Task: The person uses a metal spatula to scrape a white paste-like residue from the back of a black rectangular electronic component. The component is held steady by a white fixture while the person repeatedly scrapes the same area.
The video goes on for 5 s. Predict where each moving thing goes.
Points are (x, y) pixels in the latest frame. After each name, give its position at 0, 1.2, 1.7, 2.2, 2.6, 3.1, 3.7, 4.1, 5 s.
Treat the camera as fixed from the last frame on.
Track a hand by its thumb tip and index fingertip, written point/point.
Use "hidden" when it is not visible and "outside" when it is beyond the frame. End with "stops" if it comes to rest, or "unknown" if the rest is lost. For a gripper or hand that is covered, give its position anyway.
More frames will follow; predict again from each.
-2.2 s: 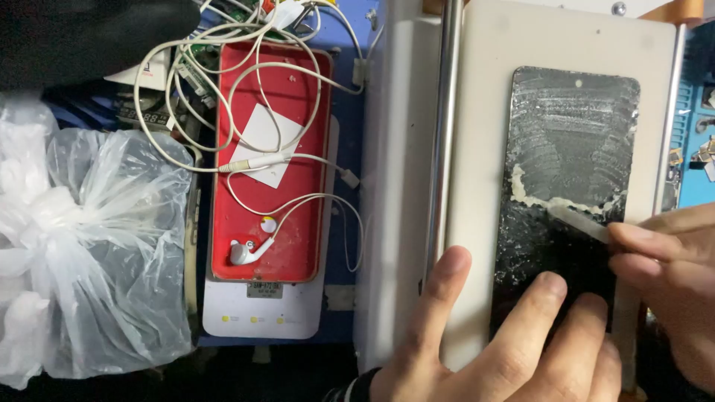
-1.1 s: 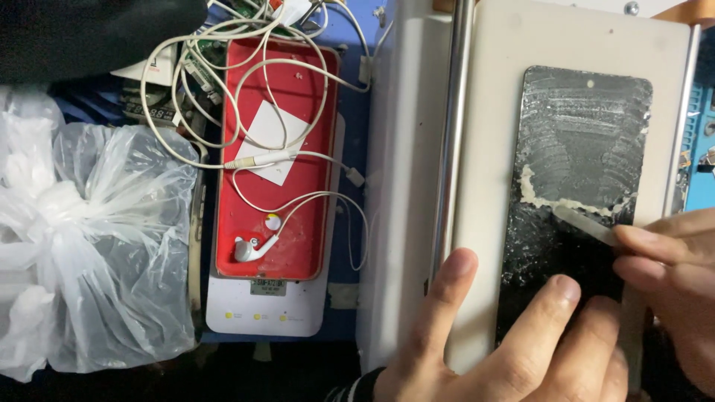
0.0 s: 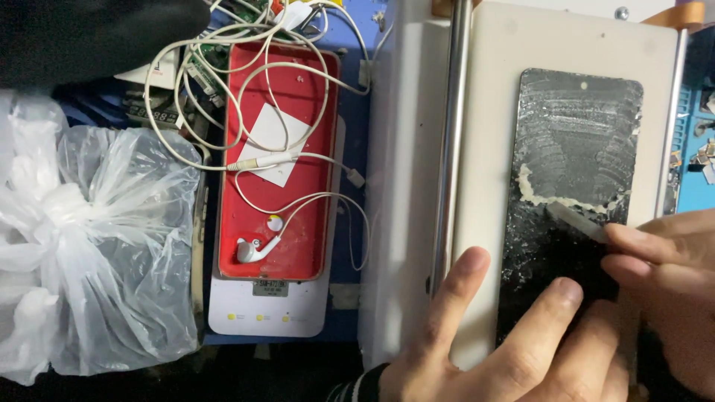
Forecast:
thin metal spatula: (581, 223) (577, 248) (567, 229) (563, 230) (564, 245) (555, 234) (569, 241) (573, 240) (601, 262)
left hand: (615, 322)/(644, 303) (609, 339)/(628, 325) (610, 331)/(629, 323) (603, 332)/(635, 323) (601, 332)/(639, 321) (601, 326)/(642, 317) (612, 342)/(638, 323) (609, 334)/(638, 323) (614, 349)/(638, 330)
right hand: (609, 284)/(606, 271) (610, 299)/(627, 278) (640, 290)/(618, 266) (634, 246)/(607, 213) (615, 280)/(593, 292) (595, 269)/(612, 259) (638, 294)/(639, 266) (591, 311)/(605, 286) (648, 317)/(648, 280)

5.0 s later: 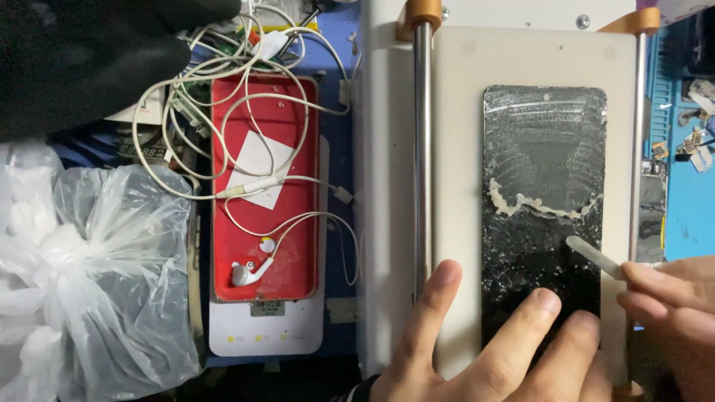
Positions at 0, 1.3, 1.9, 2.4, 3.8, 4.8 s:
thin metal spatula: (599, 259) (615, 243) (612, 245) (587, 234) (587, 232) (583, 224)
left hand: (594, 348)/(614, 327) (622, 378)/(612, 341) (608, 370)/(610, 342) (594, 349)/(607, 335) (589, 351)/(605, 336) (594, 347)/(613, 334)
right hand: (649, 313)/(647, 276) (672, 284)/(664, 262) (643, 272)/(645, 267) (624, 273)/(611, 251) (637, 266)/(628, 238) (624, 265)/(672, 227)

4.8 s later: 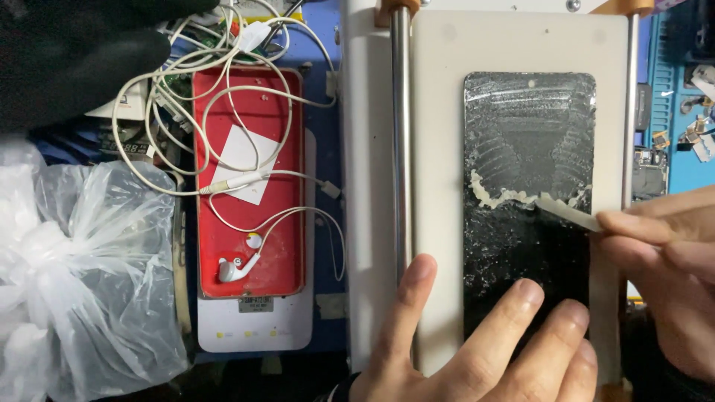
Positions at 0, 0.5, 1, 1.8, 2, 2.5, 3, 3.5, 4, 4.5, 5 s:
thin metal spatula: (573, 216) (579, 219) (588, 230) (594, 235) (573, 224) (561, 218) (566, 216) (591, 224) (598, 225) (584, 222) (577, 214)
left hand: (579, 344)/(598, 331) (585, 340)/(600, 330) (588, 347)/(601, 334) (571, 348)/(589, 331) (565, 346)/(583, 325) (561, 342)/(581, 327) (569, 347)/(588, 328) (578, 344)/(598, 331) (574, 350)/(593, 334) stops
right hand: (616, 257)/(663, 217) (639, 279)/(661, 246) (633, 260)/(624, 236) (653, 277)/(650, 251) (614, 250)/(611, 236) (607, 254)/(612, 246) (616, 244)/(605, 228) (648, 249)/(633, 230) (635, 253)/(640, 226) (628, 246)/(625, 230) (629, 242)/(616, 223)

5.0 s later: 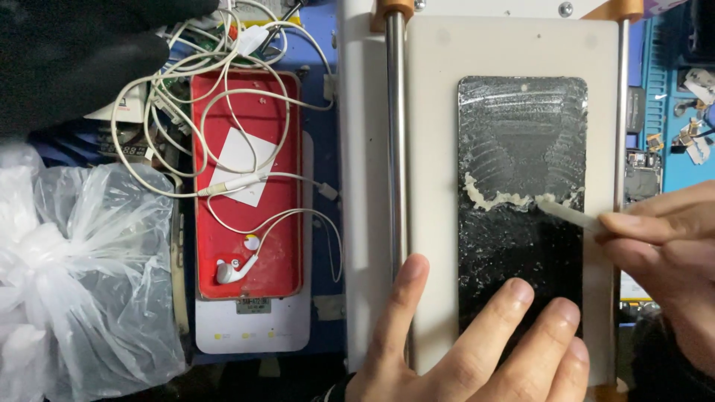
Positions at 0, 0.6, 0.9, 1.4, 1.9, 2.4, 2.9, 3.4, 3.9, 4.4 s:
thin metal spatula: (574, 217) (577, 228) (584, 233) (591, 227) (591, 230) (573, 218) (571, 205) (580, 218) (584, 214) (591, 222)
left hand: (570, 348)/(585, 331) (569, 344)/(581, 323) (566, 353)/(584, 334) (608, 382)/(589, 337) (565, 358)/(577, 335) (567, 360)/(581, 334) (567, 349)/(582, 327) (565, 356)/(583, 337) (576, 353)/(589, 332) (576, 349)/(589, 334)
right hand: (626, 244)/(613, 225) (620, 256)/(612, 235) (640, 259)/(614, 247) (629, 255)/(632, 230) (639, 252)/(634, 233) (623, 246)/(613, 225) (615, 240)/(612, 217) (628, 242)/(624, 224) (632, 242)/(625, 229) (629, 255)/(626, 233)

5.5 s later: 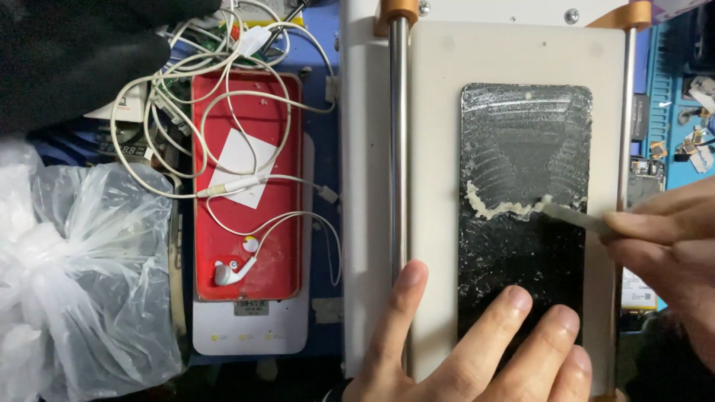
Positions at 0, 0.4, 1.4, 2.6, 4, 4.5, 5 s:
thin metal spatula: (578, 219) (584, 224) (643, 239) (582, 226) (619, 242) (628, 248) (591, 233)
left hand: (573, 361)/(586, 341) (576, 363)/(586, 344) (581, 369)/(585, 346) (570, 361)/(582, 342) (570, 353)/(572, 329) (555, 338)/(559, 319) (575, 363)/(584, 346)
right hand: (631, 261)/(616, 239) (624, 262)/(616, 245) (687, 262)/(669, 237) (641, 242)/(623, 235) (655, 307)/(660, 231) (656, 248)/(644, 255) (648, 271)/(640, 245)

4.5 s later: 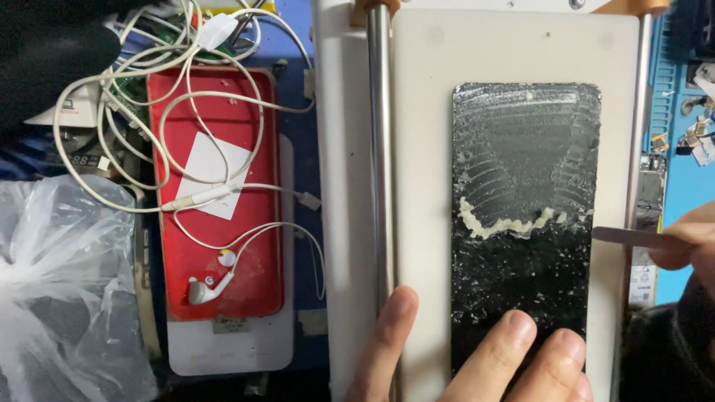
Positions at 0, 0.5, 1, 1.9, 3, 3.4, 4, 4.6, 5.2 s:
thin metal spatula: (635, 238) (599, 228) (596, 227) (582, 226) (591, 214) (623, 227) (622, 223) (614, 225) (601, 220)
left hand: (567, 355)/(571, 337) (589, 385)/(601, 372) (579, 381)/(599, 374) (579, 372)/(607, 361) (573, 370)/(594, 354) (575, 371)/(597, 359) (578, 373)/(593, 360) (580, 376)/(597, 362) (574, 374)/(591, 358)
right hand: (664, 238)/(652, 245) (660, 268)/(652, 241) (657, 237)/(641, 228) (644, 246)/(648, 232) (640, 230)/(644, 216) (659, 262)/(651, 250) (666, 258)/(653, 248) (647, 262)/(638, 248) (649, 252)/(636, 242)

